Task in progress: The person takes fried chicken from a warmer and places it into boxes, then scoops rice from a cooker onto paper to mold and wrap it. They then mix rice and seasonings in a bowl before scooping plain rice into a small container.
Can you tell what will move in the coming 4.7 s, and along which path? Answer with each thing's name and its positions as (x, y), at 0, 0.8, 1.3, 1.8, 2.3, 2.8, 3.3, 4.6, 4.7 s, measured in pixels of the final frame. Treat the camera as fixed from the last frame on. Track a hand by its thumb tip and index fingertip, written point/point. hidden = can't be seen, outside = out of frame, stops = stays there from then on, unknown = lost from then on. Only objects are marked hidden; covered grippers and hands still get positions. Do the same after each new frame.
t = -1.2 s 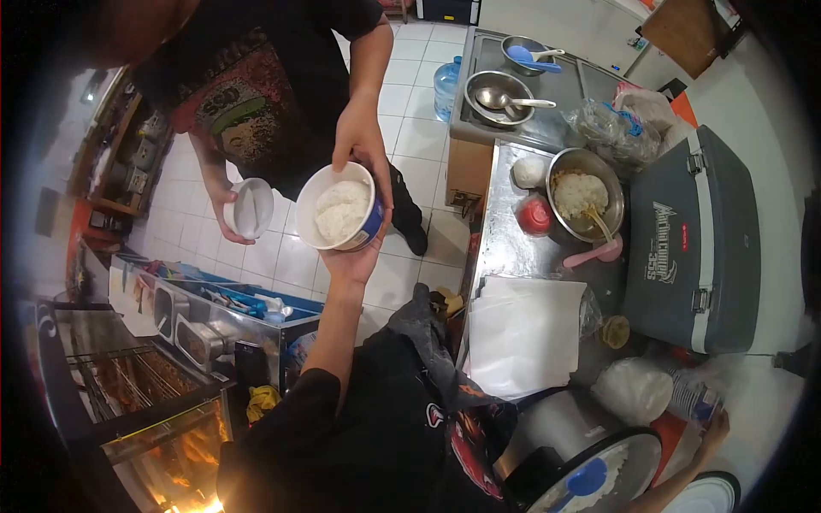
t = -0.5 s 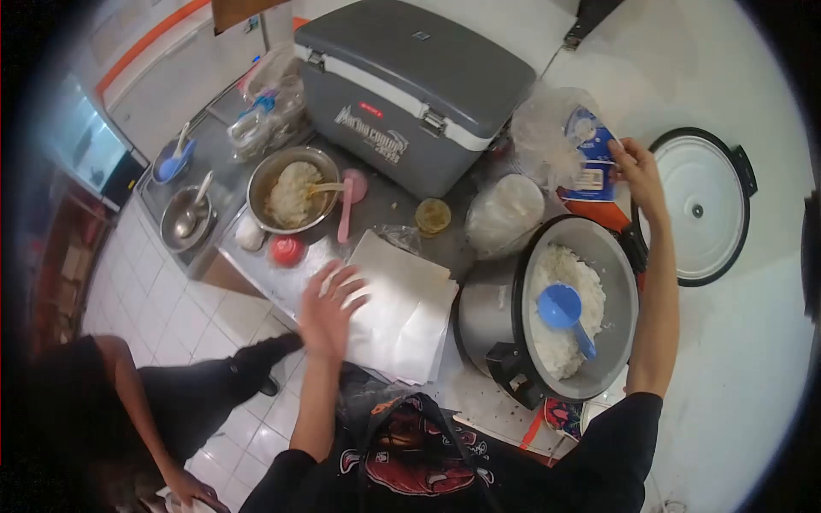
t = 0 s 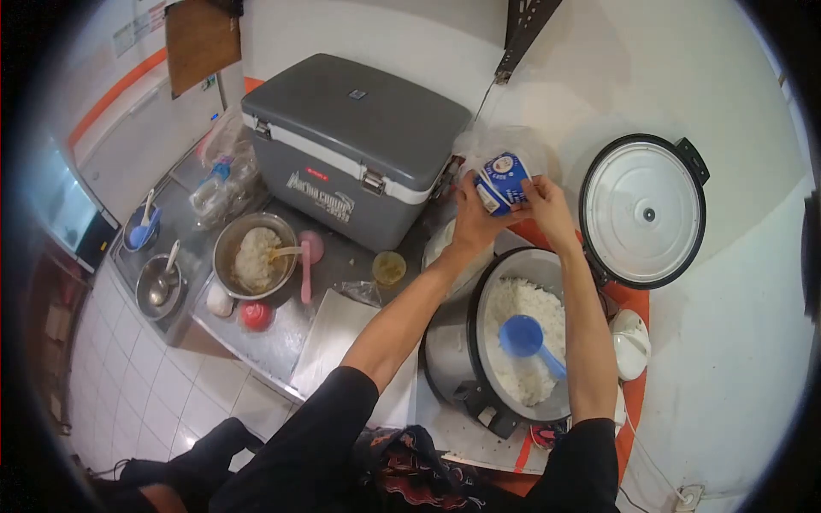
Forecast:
blue and white paper bowl: (502, 182) (398, 267) (346, 336) (374, 393) (372, 400) (361, 366) (381, 342) (400, 365) (405, 367)
blue plastic rice scoop: (523, 339) (523, 339) (522, 337) (575, 337) (516, 375) (516, 379) (562, 347) (442, 369) (419, 380)
left hand: (521, 219)/(480, 172) (361, 276)/(374, 266) (301, 337)/(343, 319) (336, 364)/(390, 357) (358, 372)/(396, 361) (338, 350)/(369, 331) (341, 338)/(366, 323) (362, 351)/(401, 337) (362, 353)/(403, 338)
right hand: (524, 181)/(521, 188) (527, 242)/(529, 235) (540, 356)/(550, 347) (587, 351)/(594, 326) (544, 390)/(540, 368) (547, 378)/(530, 358) (580, 369)/(568, 366) (488, 411)/(472, 365) (485, 406)/(468, 361)

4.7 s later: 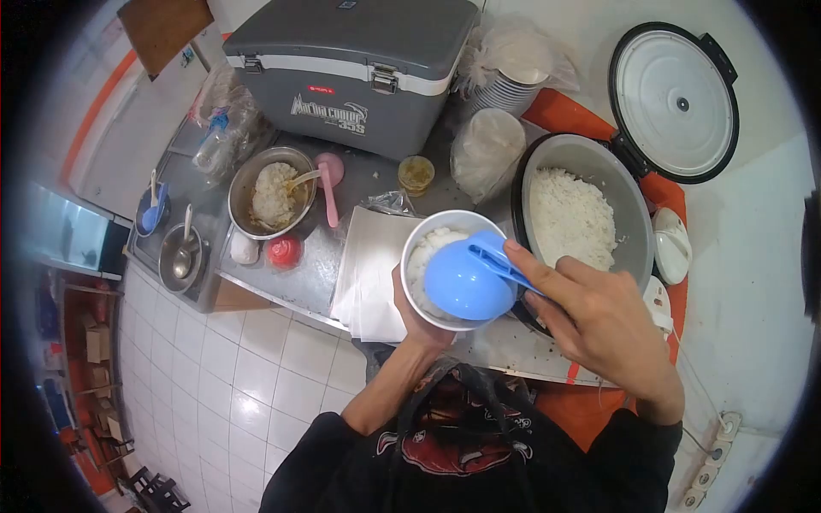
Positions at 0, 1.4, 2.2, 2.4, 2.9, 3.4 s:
blue and white paper bowl: (452, 271) (457, 276) (261, 394) (275, 412) (271, 451) (234, 485)
blue plastic rice scoop: (472, 278) (601, 263) (571, 287) stops
left hand: (401, 262)/(445, 238) (399, 261)/(445, 241) (245, 401)/(249, 362) (255, 424)/(251, 384) (268, 468)/(255, 433) (233, 492)/(215, 462)
right hand: (554, 302)/(531, 244) (620, 300)/(606, 293) (625, 242)/(630, 225) (572, 209)/(571, 182) (308, 314)/(294, 306) (215, 344)/(207, 339)

